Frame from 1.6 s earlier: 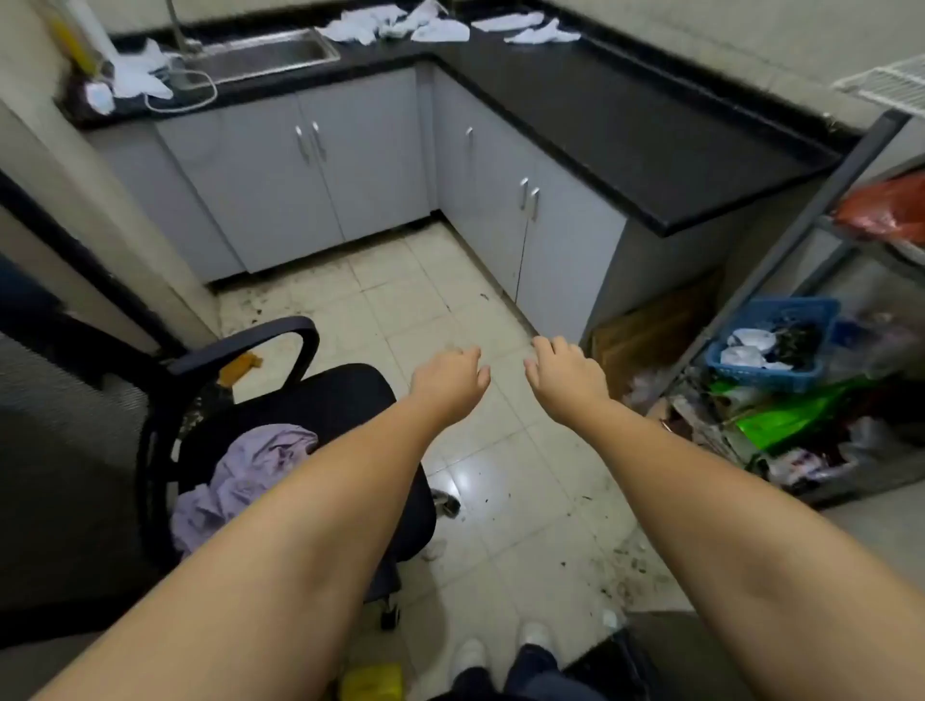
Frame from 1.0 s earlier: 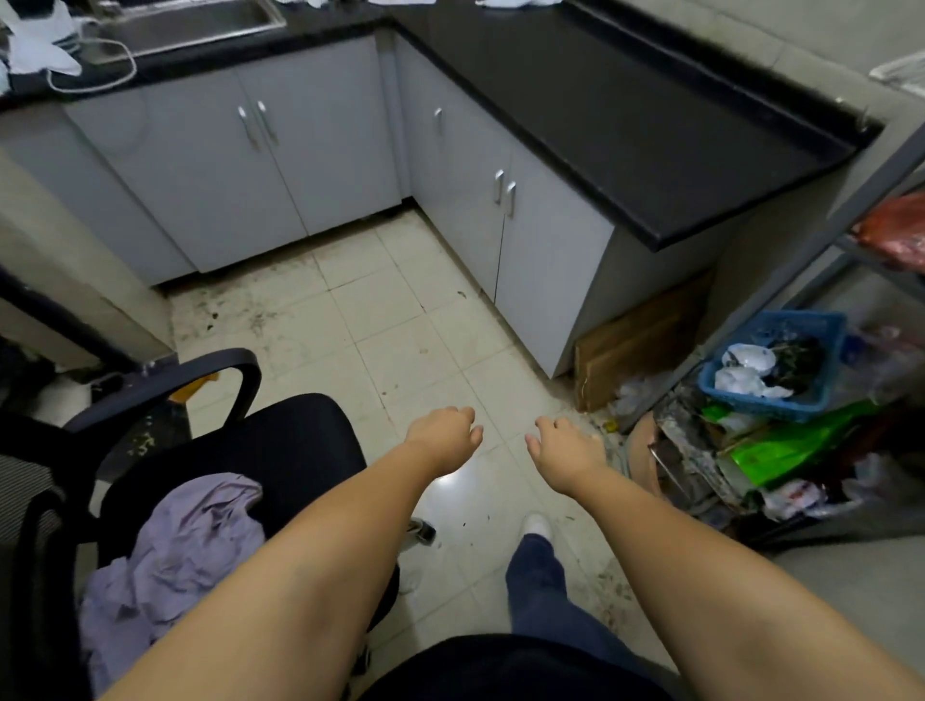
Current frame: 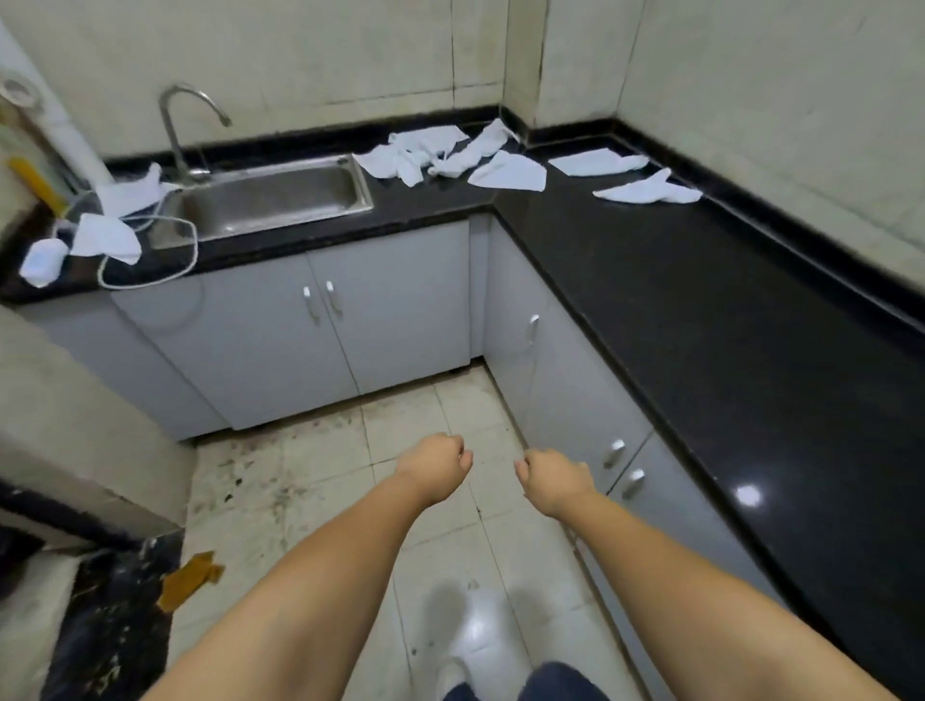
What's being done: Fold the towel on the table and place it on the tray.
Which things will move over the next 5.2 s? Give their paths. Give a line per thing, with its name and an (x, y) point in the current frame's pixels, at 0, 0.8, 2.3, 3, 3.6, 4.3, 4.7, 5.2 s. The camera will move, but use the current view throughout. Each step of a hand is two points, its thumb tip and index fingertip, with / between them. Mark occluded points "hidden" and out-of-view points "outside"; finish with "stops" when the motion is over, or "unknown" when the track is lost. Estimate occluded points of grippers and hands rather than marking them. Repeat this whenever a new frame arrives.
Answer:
white towel: (647, 191) (647, 191) (637, 177) (649, 183) (597, 242) (609, 256) (601, 246) (598, 241)
left hand: (466, 447)/(455, 456) (539, 217)/(535, 226) (604, 164)/(604, 166) (625, 115)/(629, 119) (557, 219)/(558, 223) (594, 214)/(594, 218) (577, 216)/(570, 217) (572, 222)/(569, 223)
right hand: (524, 459)/(532, 468) (567, 223)/(572, 236) (652, 198)/(655, 199) (711, 140)/(709, 146) (622, 266)/(620, 267) (662, 255)/(659, 262) (614, 218)/(617, 221) (593, 205)/(594, 202)

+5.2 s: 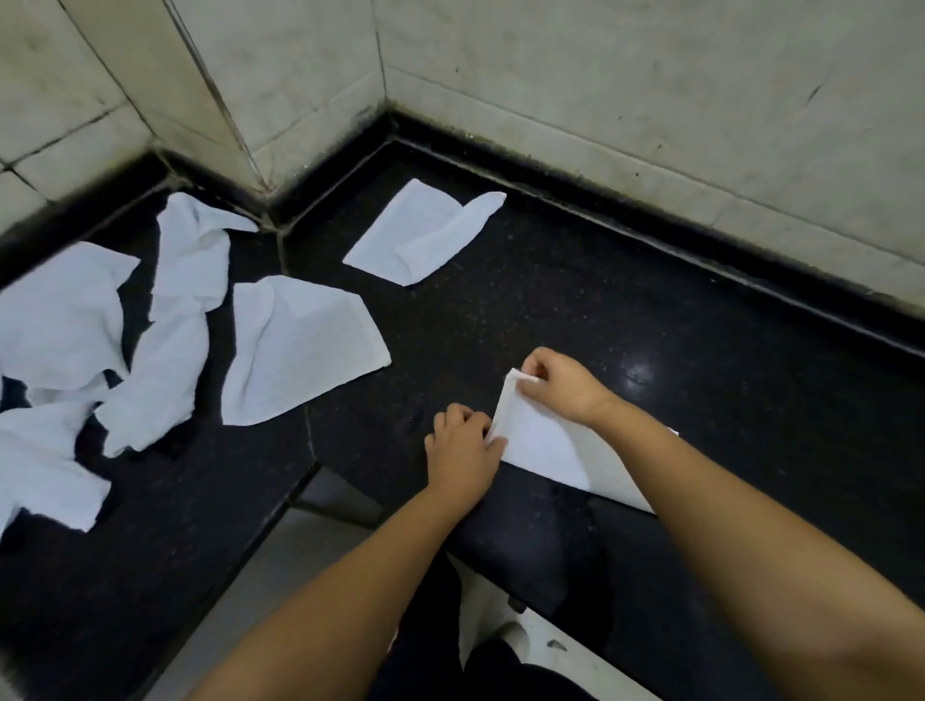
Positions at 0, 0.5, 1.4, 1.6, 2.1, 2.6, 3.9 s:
white towel: (567, 448) (597, 294) (540, 441) (539, 437) (538, 434) (553, 420) outside
left hand: (500, 432)/(487, 422) (553, 271)/(563, 274) (512, 395)/(504, 396) (507, 388)/(501, 392) (508, 405)/(482, 396) (524, 404)/(515, 407) outside
right hand: (517, 380)/(521, 379) (642, 274)/(650, 267) (577, 415)/(583, 426) (579, 401)/(582, 414) (578, 417)/(593, 428) (587, 417)/(596, 424) outside

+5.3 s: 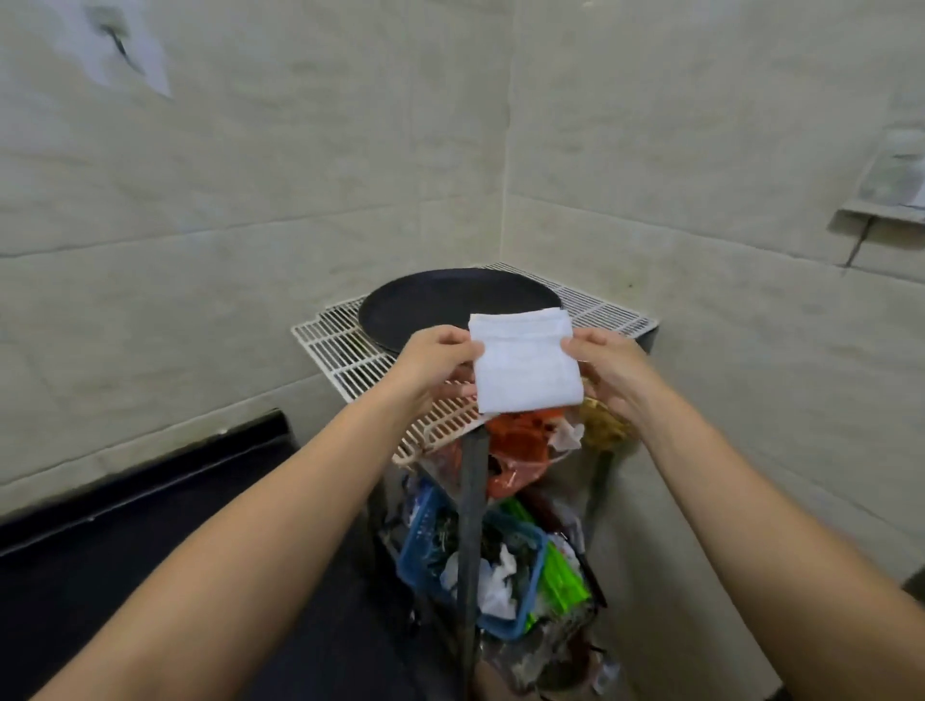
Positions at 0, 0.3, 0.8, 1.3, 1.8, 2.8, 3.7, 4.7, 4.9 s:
white towel: (525, 361) (489, 295) (468, 312) (470, 312) hidden hidden hidden hidden hidden
left hand: (481, 346)/(482, 347) (452, 291)/(455, 295) (431, 314)/(436, 316) (412, 296)/(404, 302) outside unknown
right hand: (558, 342)/(557, 339) (503, 278)/(500, 275) (483, 301)/(483, 310) (459, 277)/(458, 268) (52, 689)/(24, 631) unknown

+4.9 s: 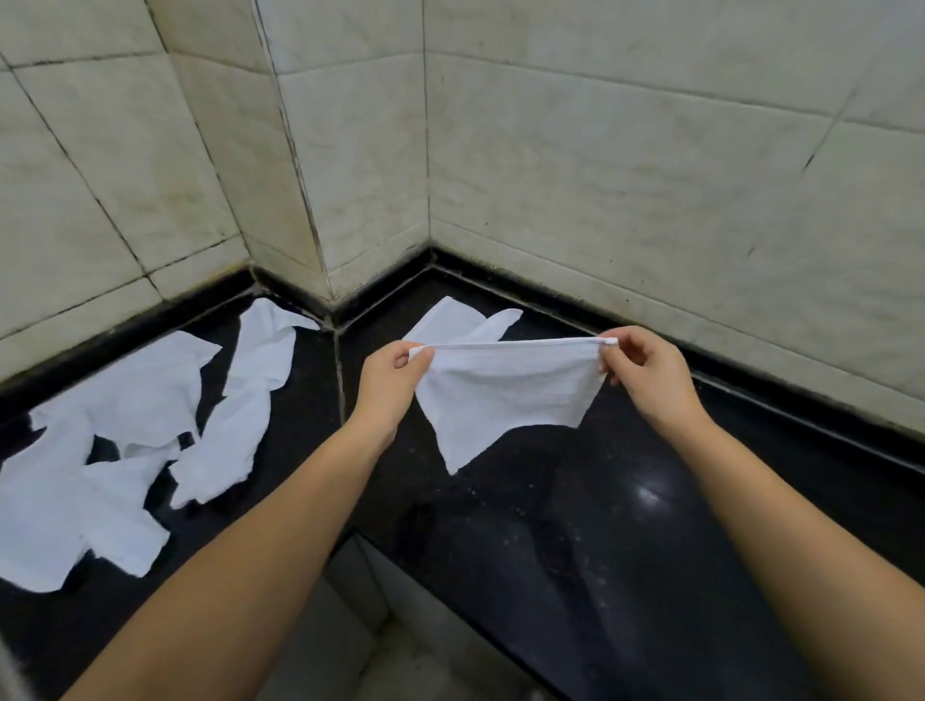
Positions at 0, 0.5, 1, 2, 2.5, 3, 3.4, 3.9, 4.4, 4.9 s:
white towel: (506, 387) (544, 516) (542, 502) (535, 521) (535, 491) (524, 402) (508, 514) (503, 491) (502, 489) (518, 488)
left hand: (428, 350)/(437, 353) (472, 443)/(481, 455) (465, 441)/(471, 444) (470, 526)/(446, 529) (466, 485)/(464, 496) (486, 414)/(497, 416) (475, 544)/(481, 550) (467, 455)/(469, 454) (474, 479)/(447, 475) (489, 484)/(473, 475)
right hand: (606, 340)/(595, 346) (643, 448)/(635, 457) (618, 454)/(614, 457) (482, 462)/(476, 460) (491, 434)/(490, 426) (556, 396)/(557, 391) (543, 541)/(541, 539) (526, 449)/(524, 450) (528, 476)/(547, 473) (544, 480)/(537, 475)

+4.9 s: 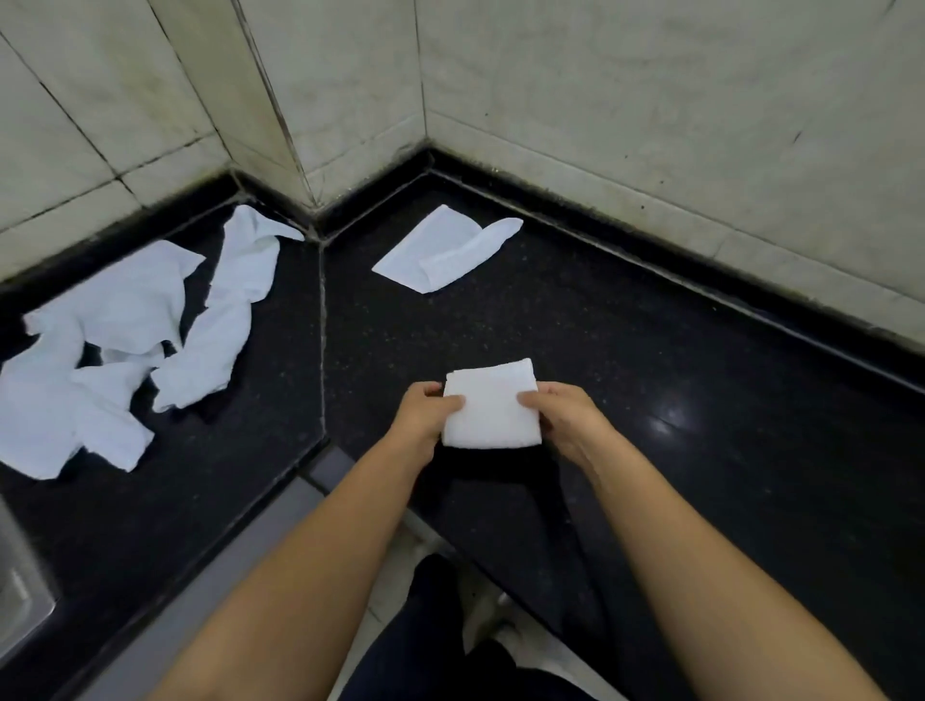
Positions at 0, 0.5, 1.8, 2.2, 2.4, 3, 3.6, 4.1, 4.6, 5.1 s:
white towel: (491, 406) (555, 521) hidden hidden hidden hidden hidden hidden hidden hidden
left hand: (462, 401)/(449, 392) (518, 508)/(529, 505) unknown
right hand: (518, 399)/(513, 393) (590, 532)/(583, 506) unknown

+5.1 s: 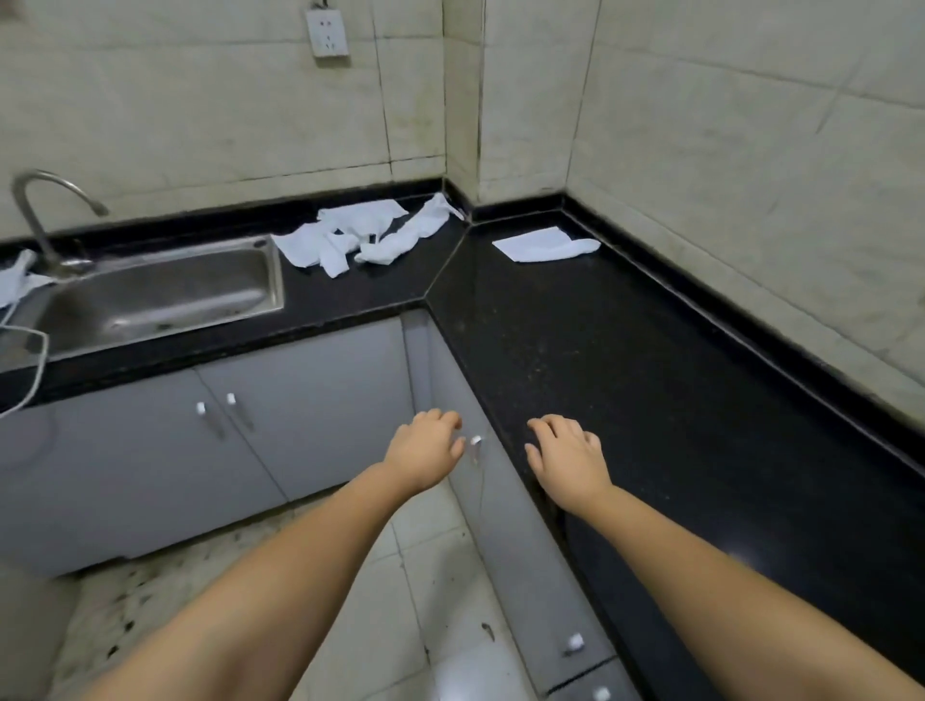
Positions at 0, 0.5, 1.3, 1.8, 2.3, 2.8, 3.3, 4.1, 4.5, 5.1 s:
white towel: (543, 246) (543, 246) (540, 238) (535, 252) (496, 240) (508, 279) (511, 307) (509, 314) (509, 323) (486, 292)
left hand: (462, 434)/(456, 421) (435, 310)/(438, 307) (499, 240)/(506, 240) (491, 252)/(495, 254) (463, 218)/(461, 217) (491, 221)/(496, 220) (483, 273)/(486, 272) (517, 314)/(522, 318) (533, 335)/(542, 331) (478, 294)/(477, 293)
right hand: (528, 442)/(529, 420) (491, 328)/(492, 315) (535, 251)/(533, 238) (533, 253)/(532, 255) (534, 225)/(528, 226) (568, 245)/(562, 246) (555, 308)/(550, 303) (558, 308)/(565, 309) (556, 314)/(559, 314) (502, 275)/(499, 275)

